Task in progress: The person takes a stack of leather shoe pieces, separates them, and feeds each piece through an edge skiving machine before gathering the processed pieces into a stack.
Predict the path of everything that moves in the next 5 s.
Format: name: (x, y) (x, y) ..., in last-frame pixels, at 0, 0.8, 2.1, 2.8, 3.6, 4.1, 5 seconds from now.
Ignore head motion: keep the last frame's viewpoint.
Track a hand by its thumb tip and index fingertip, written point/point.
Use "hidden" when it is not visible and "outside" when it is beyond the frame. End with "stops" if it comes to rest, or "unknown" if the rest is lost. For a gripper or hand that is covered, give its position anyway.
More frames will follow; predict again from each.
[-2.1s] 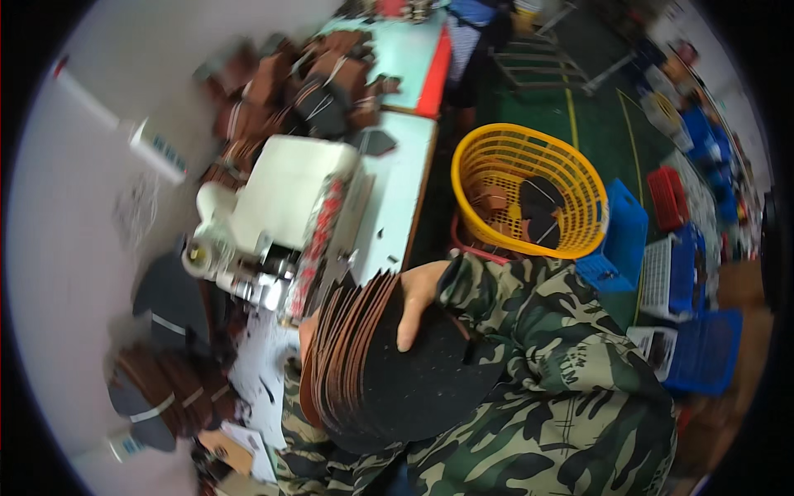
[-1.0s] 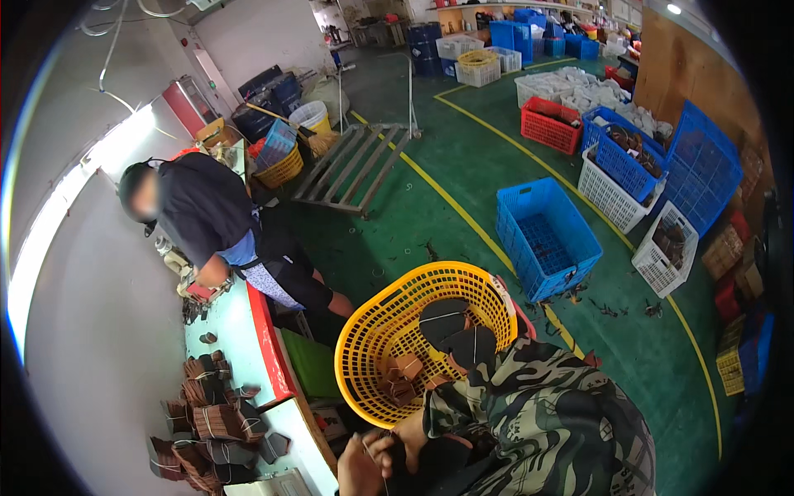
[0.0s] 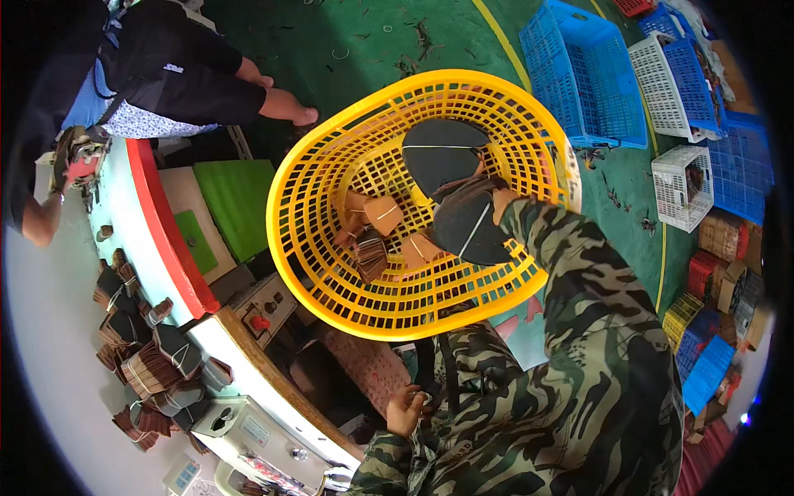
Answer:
tied bundle of black leather pieces: (471, 223) (462, 301) stops
stack of brown and black leather pieces: hidden hidden outside (372, 486) (364, 467) outside (404, 482)
left hand: (420, 394)/(420, 388) (403, 456)/(404, 451) outside (401, 482)/(398, 482) (397, 460)/(389, 457) (335, 489)/(334, 488) (426, 485)/(425, 492)
right hand: (488, 222)/(496, 196) (417, 319)/(399, 308) outside/(320, 481) (348, 491)/(338, 471) (337, 477)/(334, 461) outside/(326, 490) outside/(359, 473)

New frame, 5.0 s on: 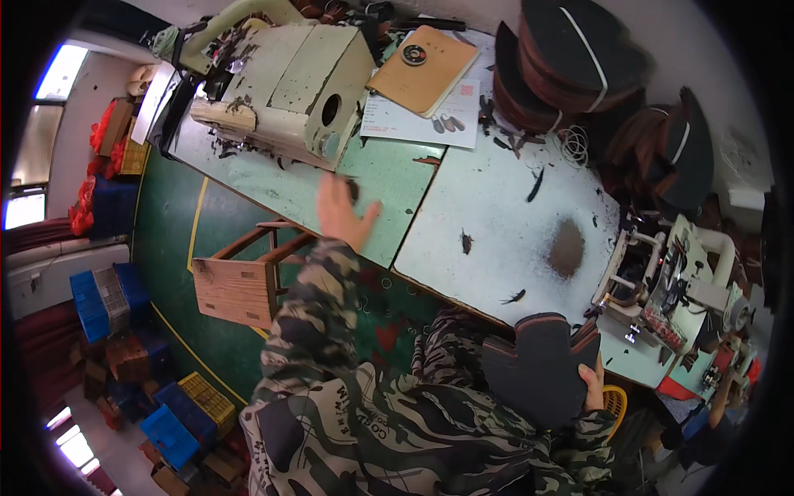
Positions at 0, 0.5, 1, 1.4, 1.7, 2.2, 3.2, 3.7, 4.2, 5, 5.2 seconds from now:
stack of brown and black leather pieces: (541, 370) (562, 382) (586, 346) (586, 344) (585, 340) (586, 339) (555, 345) (558, 353) (536, 361) (572, 344) (571, 345)
pile of brown leather pieces: hidden hidden hidden hidden hidden hidden hidden hidden (589, 352) (551, 244) (551, 244)
left hand: (369, 205)/(344, 180) (443, 331)/(442, 305) (586, 361)/(590, 344) (595, 353)/(590, 339) (587, 362)/(589, 341) (589, 374)/(592, 359) (567, 320)/(577, 298) (562, 342)/(585, 342) (597, 319)/(613, 308) (576, 326)/(559, 322) (583, 333)/(566, 326)
right hand: (584, 368)/(586, 339) (596, 397)/(596, 369) (599, 362)/(593, 340) (596, 356)/(594, 340) (592, 350)/(595, 339) (583, 353)/(598, 348) (565, 357)/(579, 337) (565, 359)/(578, 339) (575, 363)/(564, 350) (575, 370)/(583, 354) (570, 367)/(577, 353)

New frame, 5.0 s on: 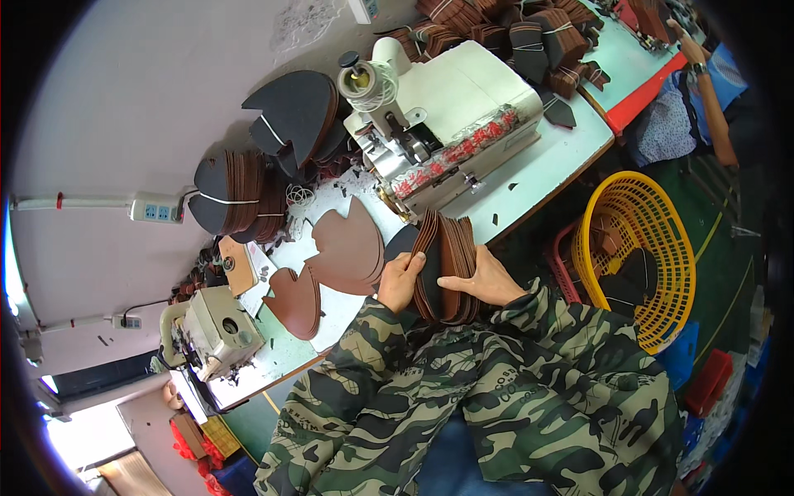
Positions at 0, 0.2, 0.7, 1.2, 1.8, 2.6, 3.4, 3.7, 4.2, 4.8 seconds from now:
stack of brown and black leather pieces: (438, 267) (440, 267) (450, 271) (453, 268) (457, 268) (454, 269) (461, 266) (462, 267) (455, 275) (458, 275)
left hand: (420, 257)/(419, 267) (428, 254)/(424, 262) (421, 269)/(412, 263) (356, 288)/(351, 272) (417, 267)/(412, 256) (439, 253)/(437, 262) (301, 311)/(295, 302) (427, 261)/(417, 247) (431, 279)/(432, 256) (434, 270)/(432, 252)
right hand: (444, 283)/(472, 251) (444, 285)/(477, 254) (472, 269)/(482, 253) (479, 271)/(480, 257) (482, 268)/(492, 251) (462, 273)/(470, 256) (485, 262)/(487, 249) (491, 265)/(489, 251) (479, 271)/(481, 256) (477, 271)/(484, 255)

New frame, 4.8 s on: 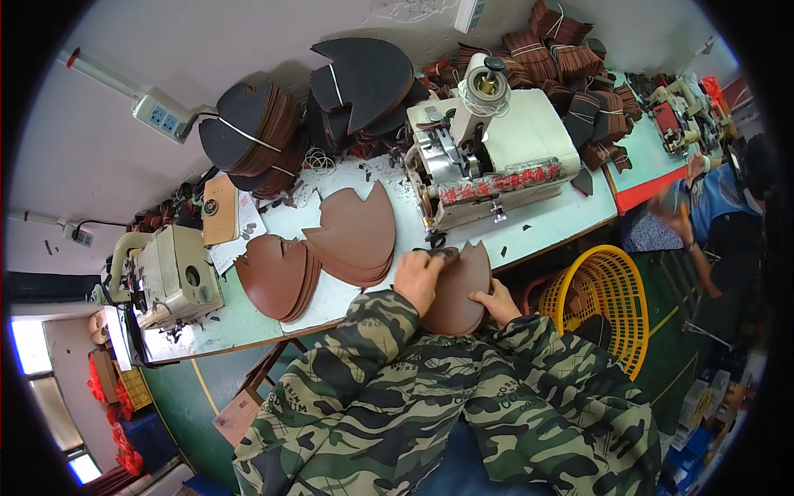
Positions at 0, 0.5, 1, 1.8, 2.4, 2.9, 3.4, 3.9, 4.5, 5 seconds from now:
stack of brown and black leather pieces: (454, 291) (442, 287) (440, 279) (445, 283) (447, 285) (442, 284) (437, 278) (448, 274) (340, 234) (333, 236)
pile of brown leather pieces: (277, 277) (277, 277) (277, 277) (274, 274) (293, 263) (293, 263) (293, 263) (293, 263) (255, 272) (255, 275)
pile of brown leather pieces: (354, 234) (354, 234) (354, 234) (354, 234) (354, 234) (354, 234) (354, 234) (354, 234) (350, 247) (345, 248)
left hand: (435, 281)/(440, 263) (333, 223)/(332, 207) (432, 268)/(429, 275) (245, 286)/(238, 277) (419, 272)/(412, 250) (338, 239)/(339, 225) (441, 268)/(428, 270) (319, 273)/(324, 264) (264, 284)/(256, 290) (266, 280)/(256, 279)
right hand: (471, 293)/(477, 281) (472, 287)/(472, 285) (442, 302)/(459, 272) (476, 287)/(468, 271) (465, 291)/(465, 282) (482, 272)/(466, 280) (457, 271)/(462, 289) (467, 282)/(467, 268) (372, 225)/(399, 219) (362, 228)/(374, 209)

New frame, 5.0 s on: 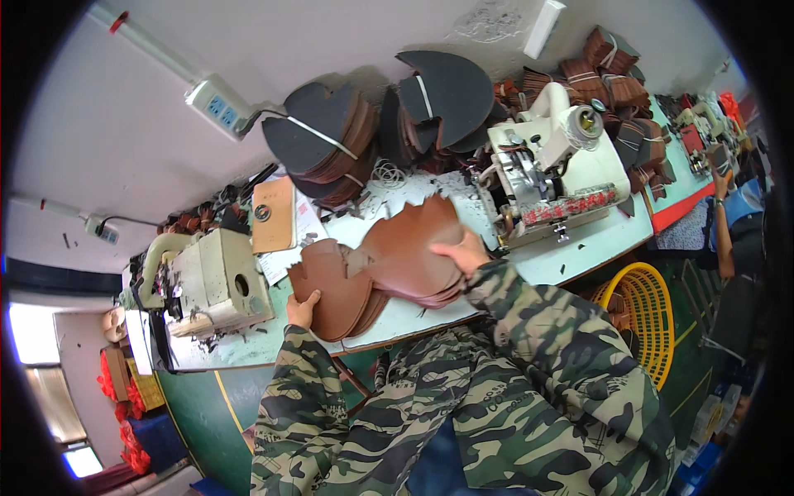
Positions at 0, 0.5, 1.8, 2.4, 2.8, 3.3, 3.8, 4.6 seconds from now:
stack of brown and black leather pieces: (413, 252) (426, 277) (457, 247) (470, 257) (516, 230) (573, 182) stops
single leather shoe piece: hidden hidden hidden hidden hidden hidden (466, 251) (535, 249)
left hand: (319, 291)/(306, 289) (389, 295)/(372, 277) (453, 251)/(434, 236) (343, 292)/(361, 300) (378, 266)/(387, 272) (408, 245)/(386, 225) (458, 239)/(459, 231) (514, 198)/(504, 209)
right hand: (435, 244)/(443, 225) (458, 271)/(463, 257) (457, 278)/(464, 274) (462, 288)/(473, 273) (498, 300)/(502, 288) (532, 170)/(523, 159) (567, 265)/(560, 254) (562, 258)/(546, 260)

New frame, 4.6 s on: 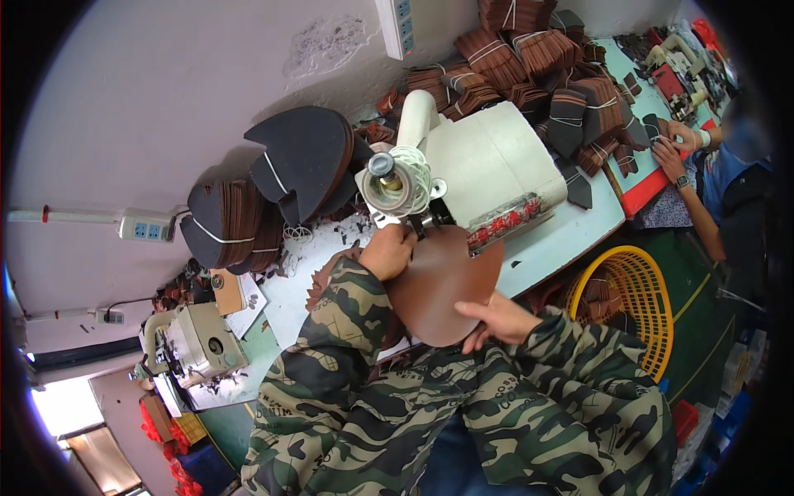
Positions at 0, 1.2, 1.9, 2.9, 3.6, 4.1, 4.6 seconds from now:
single leather shoe piece: (444, 285) (519, 175) hidden hidden hidden hidden hidden
single leather shoe piece: hidden (441, 287) (523, 176) (523, 176) (523, 176) (523, 176) hidden
single leather shoe piece: hidden hidden hidden (416, 299) (443, 290) (444, 286) (522, 179)
left hand: (409, 236)/(405, 246) (402, 250)/(400, 261) (337, 285)/(330, 273) (430, 295)/(429, 288) (405, 268)/(405, 264) (409, 237)/(407, 243) (338, 288)/(330, 274)
right hand: (460, 305)/(450, 301) (461, 270)/(454, 266) (509, 230)/(514, 197) (460, 251)/(457, 233) (470, 290)/(459, 282) (463, 302)/(454, 305) (493, 259)/(494, 229)

